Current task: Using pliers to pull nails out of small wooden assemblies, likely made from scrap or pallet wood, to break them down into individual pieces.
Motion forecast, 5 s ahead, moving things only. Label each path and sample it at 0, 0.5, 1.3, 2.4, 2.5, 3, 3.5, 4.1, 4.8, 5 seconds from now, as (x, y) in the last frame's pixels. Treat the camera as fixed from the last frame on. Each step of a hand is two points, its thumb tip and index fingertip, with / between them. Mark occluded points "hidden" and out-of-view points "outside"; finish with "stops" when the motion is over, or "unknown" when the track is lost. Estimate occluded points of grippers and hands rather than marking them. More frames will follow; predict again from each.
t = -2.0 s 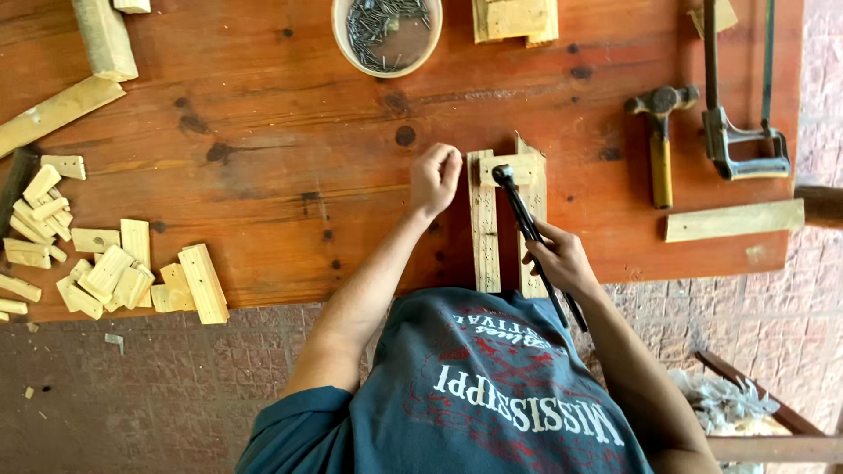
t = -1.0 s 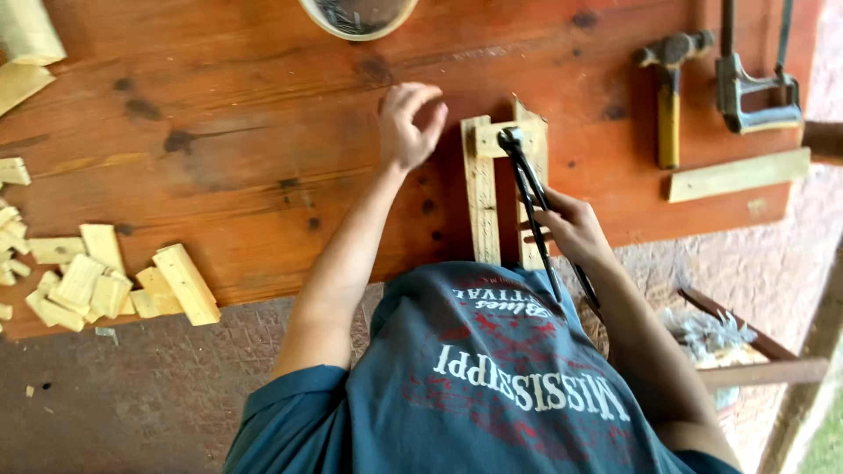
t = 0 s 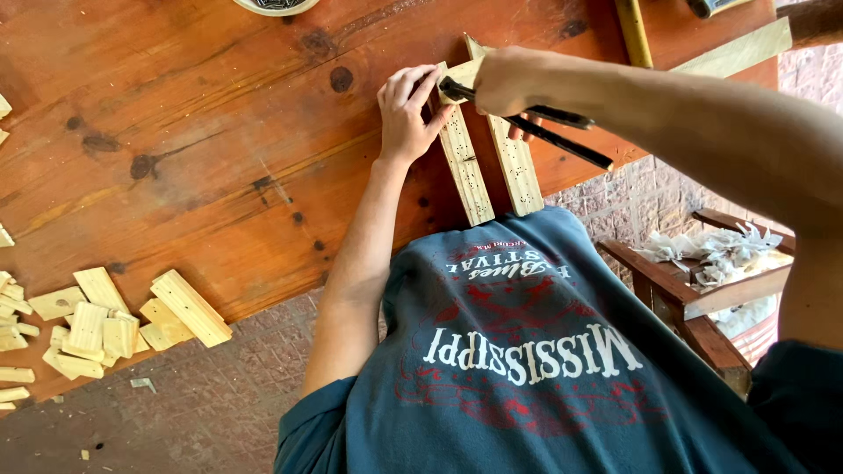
black long-handled pliers: (516, 115) (535, 124) (535, 142) (532, 157) (530, 154) (515, 142) (543, 141) (575, 49) (561, 60) (561, 60)
small metal nail: hidden hidden hidden (306, 30) (289, 17) outside hidden hidden hidden hidden
left hand: (454, 103)/(441, 69) (452, 104)/(442, 71) (447, 117)/(434, 77) (309, 41)/(306, 36) (290, 24)/(288, 18) (278, 7)/(279, 6) (397, 82)/(397, 73) (442, 123)/(441, 117) (446, 115)/(426, 93) (450, 118)/(427, 95)
right hand: (485, 103)/(487, 114) (517, 119)/(524, 127) (538, 150)/(520, 135) (525, 151)/(513, 133) (525, 152)/(511, 134) (514, 144)/(498, 129) (537, 127)/(522, 115) (560, 70)/(575, 38) (498, 97)/(491, 72) (490, 98)/(490, 72)

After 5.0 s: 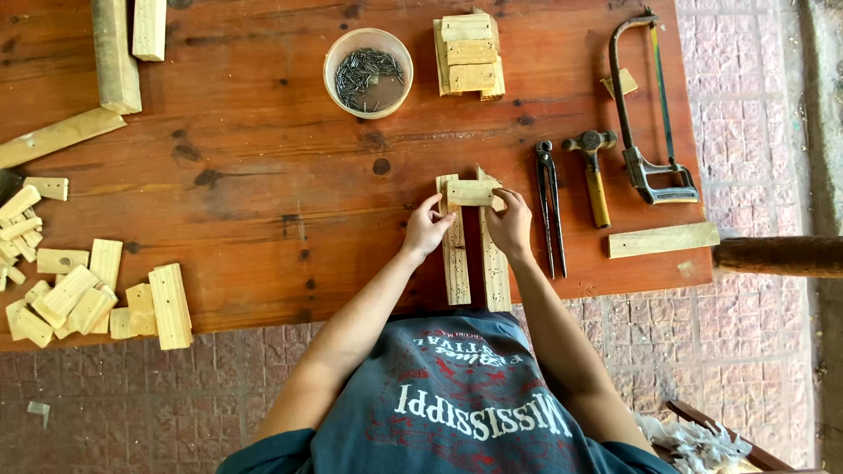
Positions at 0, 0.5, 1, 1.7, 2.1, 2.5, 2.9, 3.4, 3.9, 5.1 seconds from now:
short wooden crosspiece: (472, 194) (444, 207) (353, 270) (188, 319) (128, 317) (135, 307) (138, 307) (130, 304) stops
left hand: (455, 215)/(443, 196) (437, 231)/(425, 225) (362, 290)/(348, 284) (215, 348)/(205, 340) (158, 338)/(154, 336) (154, 332)/(157, 328) (134, 337)/(141, 331) (135, 301)/(142, 296) (273, 282)/(277, 275) (427, 234)/(422, 230)
right hand: (489, 209)/(492, 192) (474, 209)/(471, 197) (374, 250)/(366, 243) (206, 293)/(202, 289) (137, 291)/(129, 288) (135, 280)/(141, 274) (152, 273)/(155, 265) (212, 280)/(216, 273) (340, 296)/(342, 284) (512, 235)/(520, 227)

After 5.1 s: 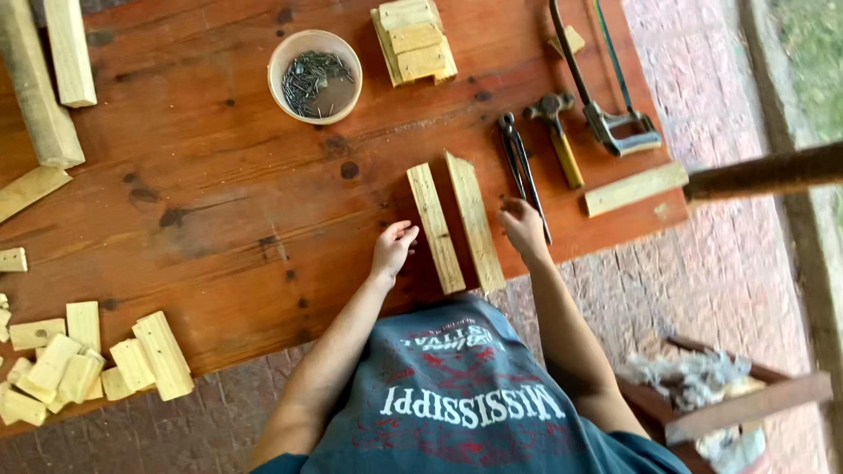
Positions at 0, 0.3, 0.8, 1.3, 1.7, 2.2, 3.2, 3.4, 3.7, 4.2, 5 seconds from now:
wooden slat with square ends: (435, 228) (435, 228) (439, 226) (440, 212) (443, 218) (425, 234) (244, 216) (226, 188) (199, 126) (177, 68) (179, 66)
wooden slat with a jagged end: (474, 222) (474, 222) (462, 223) (449, 233) (451, 241) (434, 255) (248, 239) (230, 211) (205, 150) (187, 93) (181, 92)
left hand: (416, 233)/(410, 231) (427, 233)/(411, 231) (449, 231)/(427, 231) (470, 239)/(439, 210) (441, 270)/(425, 217) (411, 281)/(403, 234) (223, 263)/(224, 212) (201, 234)/(200, 182) (172, 175)/(167, 121) (160, 120)/(147, 68) (210, 188)/(203, 173)
right hand: (500, 218)/(506, 208) (494, 222)/(494, 214) (471, 227)/(470, 215) (459, 250)/(457, 246) (474, 253)/(463, 219) (474, 256)/(446, 211) (299, 251)/(274, 198) (283, 220)/(256, 170) (260, 165)/(238, 115) (240, 104)/(218, 55) (273, 196)/(272, 196)

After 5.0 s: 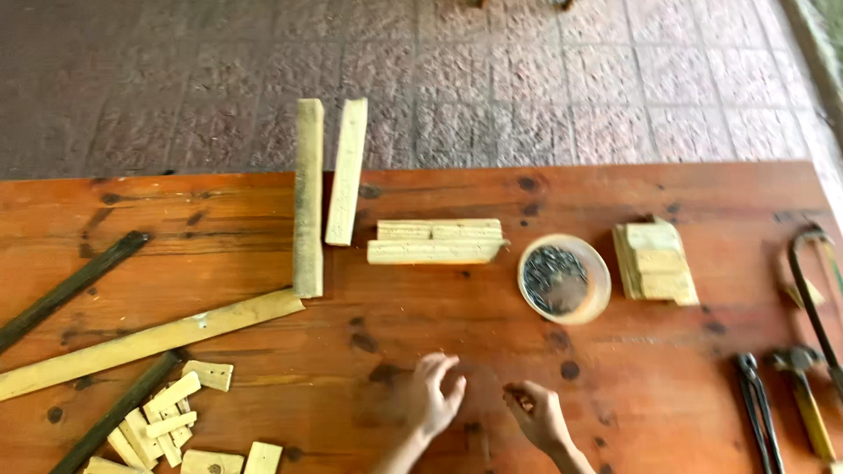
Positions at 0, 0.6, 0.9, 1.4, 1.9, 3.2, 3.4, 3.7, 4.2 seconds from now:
blocky nailed wooden assembly: (655, 262) (655, 262) (655, 262) (655, 262) (655, 262) (669, 390) (672, 422) (684, 442) (684, 457)
left hand: (461, 373)/(455, 353) (546, 445)/(543, 424) (597, 464)/(582, 447) outside/(629, 461) (658, 397)/(642, 376) (666, 453)/(616, 421) outside/(619, 454) outside/(626, 466) outside
right hand: (508, 389)/(505, 387) (607, 450)/(602, 443) outside outside (716, 429)/(709, 421) (729, 466)/(717, 429) outside/(728, 464) outside outside

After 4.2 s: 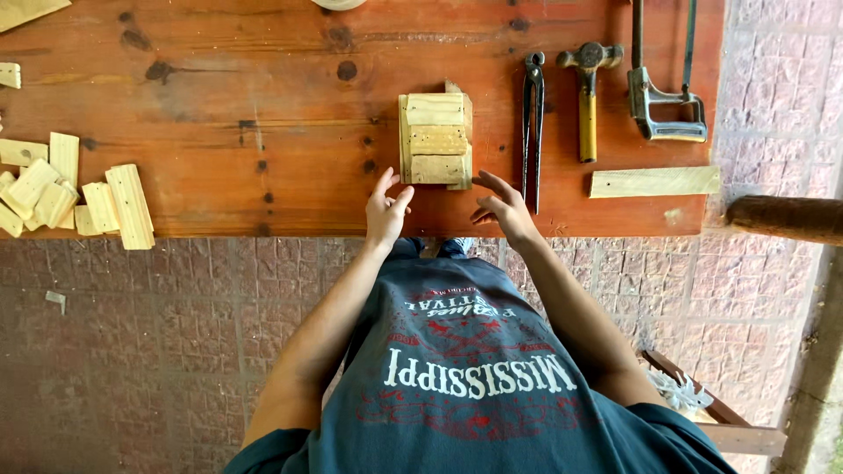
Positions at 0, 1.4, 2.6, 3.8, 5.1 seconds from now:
black long-handled pliers: (532, 128) (532, 128) (529, 202) (493, 197) (499, 195)
left hand: (409, 187)/(391, 169) (446, 168)/(448, 142) (444, 159)/(451, 137) (441, 170)/(446, 156) (443, 150)/(453, 129)
right hand: (480, 196)/(480, 173) (494, 184)/(499, 171) (524, 203)/(521, 207) (464, 187)/(477, 201) (487, 186)/(491, 208)

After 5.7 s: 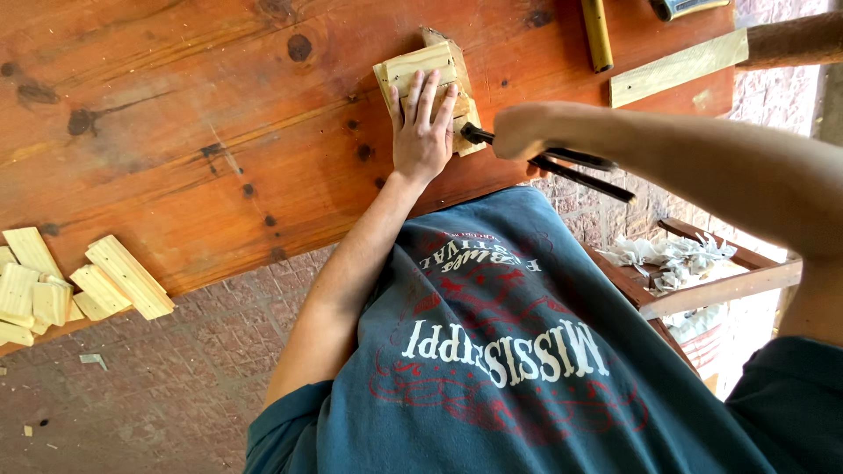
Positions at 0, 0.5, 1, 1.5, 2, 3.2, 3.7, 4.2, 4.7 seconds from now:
black long-handled pliers: (544, 154) (564, 163) (547, 157) (565, 166) (559, 151) (557, 130) (548, 108) (491, 93) (436, 115)
small metal nail: hidden hidden hidden hidden hidden hidden (463, 97) (363, 103) outside
left hand: (452, 115)/(456, 87) (449, 118)/(456, 87) (450, 115)/(456, 87) (451, 118)/(457, 88) (449, 115)/(456, 89) (467, 106)/(470, 105) (460, 107)/(466, 102) (366, 114)/(365, 107) (268, 6)/(263, 2)
right hand: (508, 148)/(517, 161) (538, 157)/(545, 161) (512, 141)/(521, 153) (539, 155)/(549, 165) (546, 156)/(528, 149) (549, 135)/(540, 135) (534, 113)/(528, 106) (495, 105)/(469, 71) (418, 127)/(414, 84)

